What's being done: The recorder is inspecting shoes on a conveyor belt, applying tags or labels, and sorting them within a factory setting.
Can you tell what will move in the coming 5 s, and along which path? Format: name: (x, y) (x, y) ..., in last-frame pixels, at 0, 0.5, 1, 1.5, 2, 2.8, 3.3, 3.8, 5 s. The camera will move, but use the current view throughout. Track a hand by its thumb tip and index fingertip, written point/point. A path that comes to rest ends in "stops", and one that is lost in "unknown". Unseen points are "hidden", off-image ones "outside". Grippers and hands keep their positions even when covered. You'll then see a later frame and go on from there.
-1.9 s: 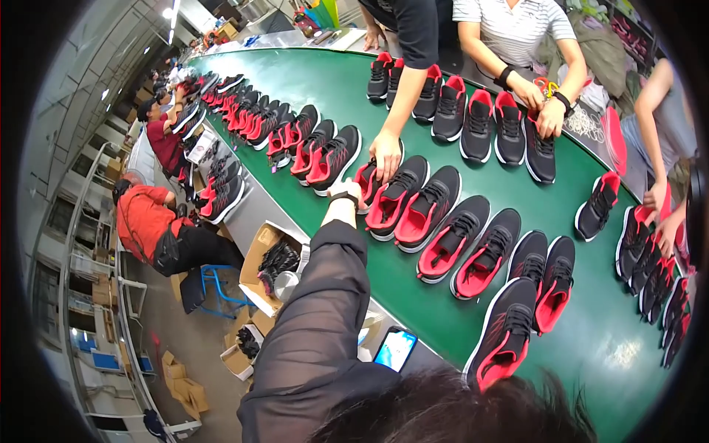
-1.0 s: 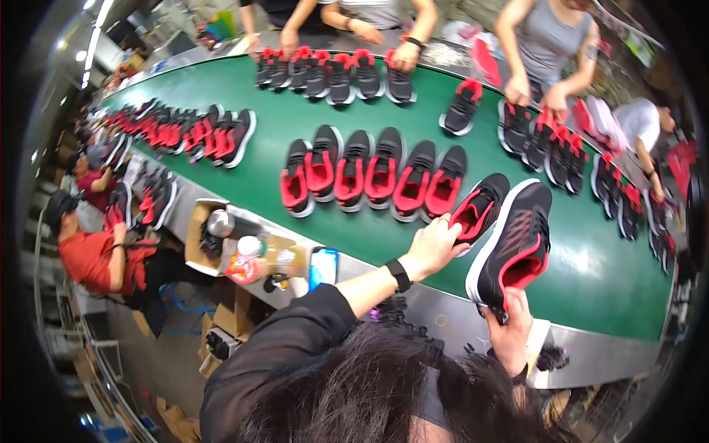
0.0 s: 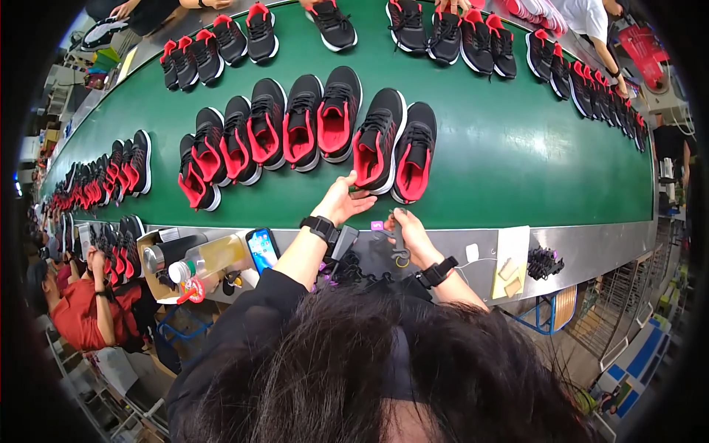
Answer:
black and red sneaker: (414, 153) (414, 153) (414, 153) (414, 153) (457, 161) (482, 161) (434, 150) (421, 151) (421, 151)
black plastic hanger with purple tag: (390, 229) (355, 204) (355, 199) (363, 195) (399, 197) (403, 202) (398, 211) (383, 218) (383, 218)
black plastic hanger with purple tag: hidden hidden hidden hidden hidden hidden hidden (392, 255) (286, 179)
left hand: (354, 170)/(358, 179) (360, 179)/(362, 187) (378, 180)/(377, 186) (362, 169)/(366, 176) (399, 180)/(405, 178) (398, 191)/(403, 186) (397, 197)/(407, 196) (305, 177)/(308, 177) (294, 163)/(294, 172)
right hand: (391, 211)/(387, 217) (364, 196)/(357, 200) (361, 187)/(356, 188) (437, 162)/(449, 159) (466, 173)/(460, 168) (445, 187)/(476, 181) (440, 187)/(458, 174) (396, 253)/(402, 246) (291, 176)/(293, 183)

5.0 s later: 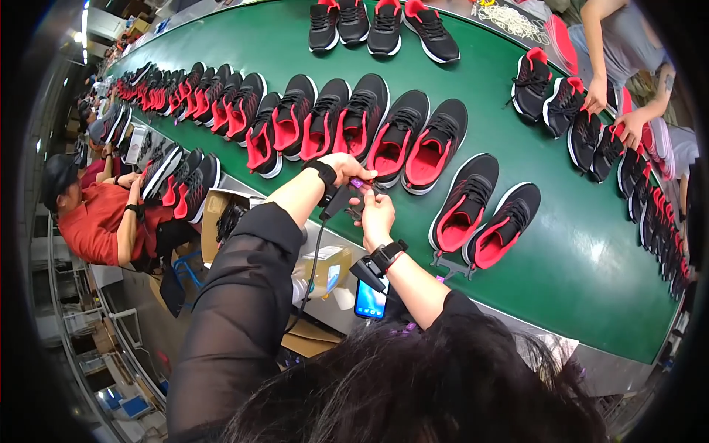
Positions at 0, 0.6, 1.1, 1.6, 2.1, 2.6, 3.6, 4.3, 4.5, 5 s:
black and red sneaker: (434, 146) (434, 146) (433, 139) (470, 148) (469, 145) (410, 152) stops
black plastic hanger with purple tag: (362, 187) (370, 198) (371, 189) (385, 186) (380, 184) (358, 188) stops
black plastic hanger with purple tag: hidden hidden hidden hidden hidden (480, 328) (484, 302) (333, 187) (302, 174) (289, 164)
left hand: (376, 175)/(372, 183) (379, 174)/(380, 187) (370, 174)/(374, 182) (377, 173)/(383, 177) (375, 174)/(381, 179) (366, 179)/(360, 183) (260, 412)/(264, 396) (260, 183)/(267, 183) (281, 149)/(281, 156) (290, 146)/(294, 153)
right hand: (370, 189)/(368, 196) (418, 185)/(421, 184) (439, 146)/(441, 152) (426, 188)/(463, 176) (420, 170)/(455, 171) (477, 323)/(485, 314) (484, 318)/(489, 313) (341, 189)/(342, 193) (305, 175)/(307, 179) (291, 170)/(291, 174)

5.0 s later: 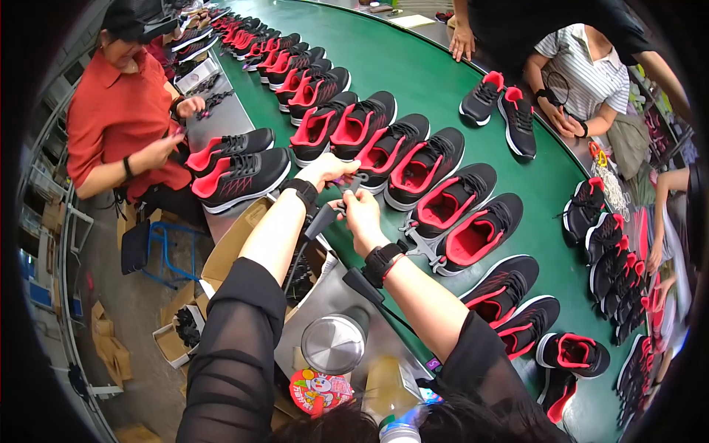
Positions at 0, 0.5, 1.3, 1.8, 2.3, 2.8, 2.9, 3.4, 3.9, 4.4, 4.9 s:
black and red sneaker: (424, 168) (424, 168) (453, 139) (450, 148) (463, 136) (467, 142) (467, 140) (435, 172) stops
black plastic hanger with purple tag: (348, 183) (352, 196) (370, 181) (383, 184) (385, 174) (386, 175) (382, 176) (343, 174) (552, 390) stops
left hand: (358, 164)/(354, 175) (348, 163)/(350, 174) (366, 176)/(371, 168) (378, 177)/(379, 172) (377, 170)/(379, 165) (379, 172)/(380, 167) (374, 173)/(376, 168) (324, 176)/(324, 174) outside outside (519, 408)/(519, 400)
right hand: (348, 189)/(345, 194) (403, 176)/(420, 171) (465, 149)/(460, 155) (471, 152)/(453, 159) (429, 175)/(475, 167) (426, 171)/(471, 167) (427, 163)/(472, 162) (493, 227)/(490, 209) outside outside outside

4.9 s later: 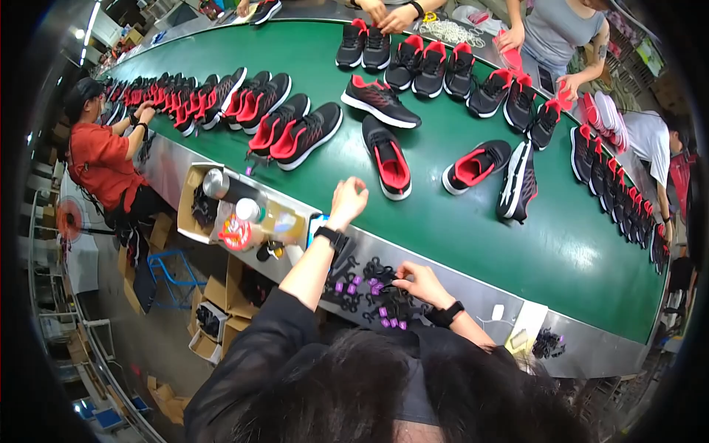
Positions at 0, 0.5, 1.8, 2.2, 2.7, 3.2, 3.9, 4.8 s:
black and red sneaker: (380, 102) (378, 105) (345, 143) (339, 138) stops
black and red sneaker: (387, 157) (381, 159) (379, 156) (379, 156) (379, 156) (379, 156) (382, 158) (407, 134)
black plastic hanger with purple tag: (388, 281) (403, 166) (353, 193) (351, 191) hidden hidden (348, 199) (343, 187)
left hand: (360, 191)/(356, 185) (354, 112)/(354, 96) (344, 176)/(348, 191) (337, 179)/(351, 187) (339, 178)/(337, 185) (347, 178)/(348, 178) (352, 189)/(354, 196) (352, 178)/(364, 171)
right hand: (394, 280)/(400, 276) (399, 172)/(419, 166) (357, 187)/(352, 193) (355, 189)/(353, 197) (339, 191)/(334, 188) (344, 189)/(344, 189) (391, 173)/(395, 170) (384, 171)/(423, 155)

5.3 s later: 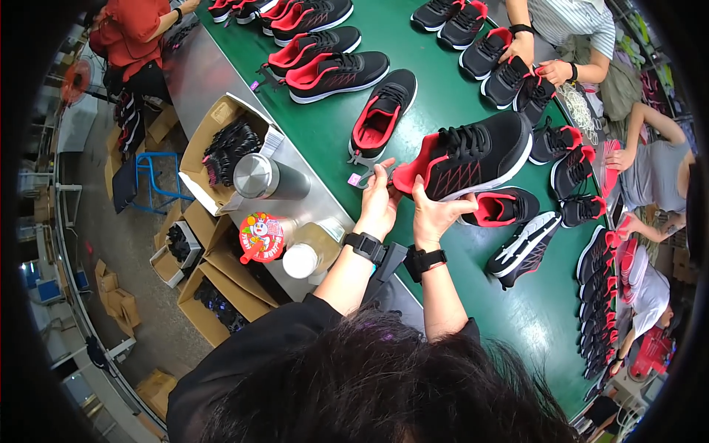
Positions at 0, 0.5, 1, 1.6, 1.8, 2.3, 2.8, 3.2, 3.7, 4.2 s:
black and red sneaker: (466, 157) (463, 160) (466, 143) (446, 168) stops
black and red sneaker: (501, 207) (501, 207) (501, 207) (501, 207) (513, 215) (487, 215) (471, 225) (467, 217) (461, 208) (462, 203)
black and red sneaker: (523, 248) (523, 248) (523, 248) (523, 248) (528, 243) (491, 256) (485, 242) stops
black plastic hanger with purple tag: (363, 174) (367, 173) (373, 176) (379, 191) stops
black plastic hanger with purple tag: hidden hidden hidden hidden hidden hidden (415, 342) (422, 311) (421, 249) (415, 247)
left hand: (376, 164)/(393, 159) (376, 165)/(389, 158) (369, 164)/(383, 159) (381, 197)/(378, 200) (467, 209)/(459, 187) (444, 229)/(446, 214) (446, 234)/(439, 226) (442, 231)/(423, 240) (432, 229)/(412, 237) (423, 222)/(399, 224)
right hand: (418, 176)/(467, 186) (413, 176)/(461, 188) (424, 154)/(461, 168) (495, 222)/(505, 220) (507, 261)/(524, 267) (456, 295)/(467, 284) (416, 346)/(425, 343) (431, 306)/(434, 304) (420, 248)/(412, 254) (416, 254)/(410, 256)

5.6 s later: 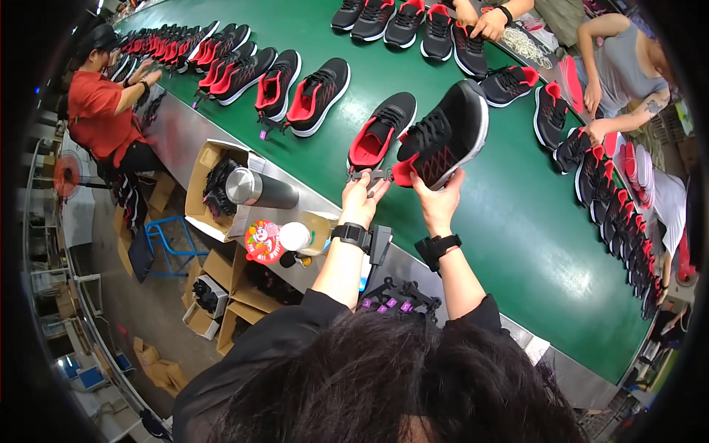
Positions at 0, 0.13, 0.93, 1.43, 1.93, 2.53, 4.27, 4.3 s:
black and red sneaker: (381, 134) (381, 134) (381, 134) (381, 134) (363, 121) (345, 116) stops
black and red sneaker: (443, 136) (443, 133) (436, 118) (407, 138) (404, 128) (376, 128) stops
black and red sneaker: (438, 33) (438, 33) (438, 33) (438, 33) (438, 33) (438, 33) (516, 247) (515, 248)
black and red sneaker: (470, 49) (470, 49) (470, 49) (470, 49) (470, 49) (470, 49) (543, 275) (541, 275)
black plastic hanger with purple tag: (373, 177) (374, 176) (361, 170) (353, 179) (342, 174) (318, 164) stops
left hand: (365, 172)/(369, 170) (366, 171)/(370, 169) (354, 164)/(358, 166) (386, 192)/(367, 201) (404, 166)/(385, 154) (422, 81)/(406, 64) (488, 268)/(468, 237) (488, 270)/(468, 239)
right hand: (417, 174)/(446, 167) (415, 171)/(445, 163) (410, 147)/(438, 136) (408, 197)/(420, 185) (459, 292)/(461, 287) (458, 276)/(460, 270) (538, 284)/(546, 278) (532, 285)/(546, 277)

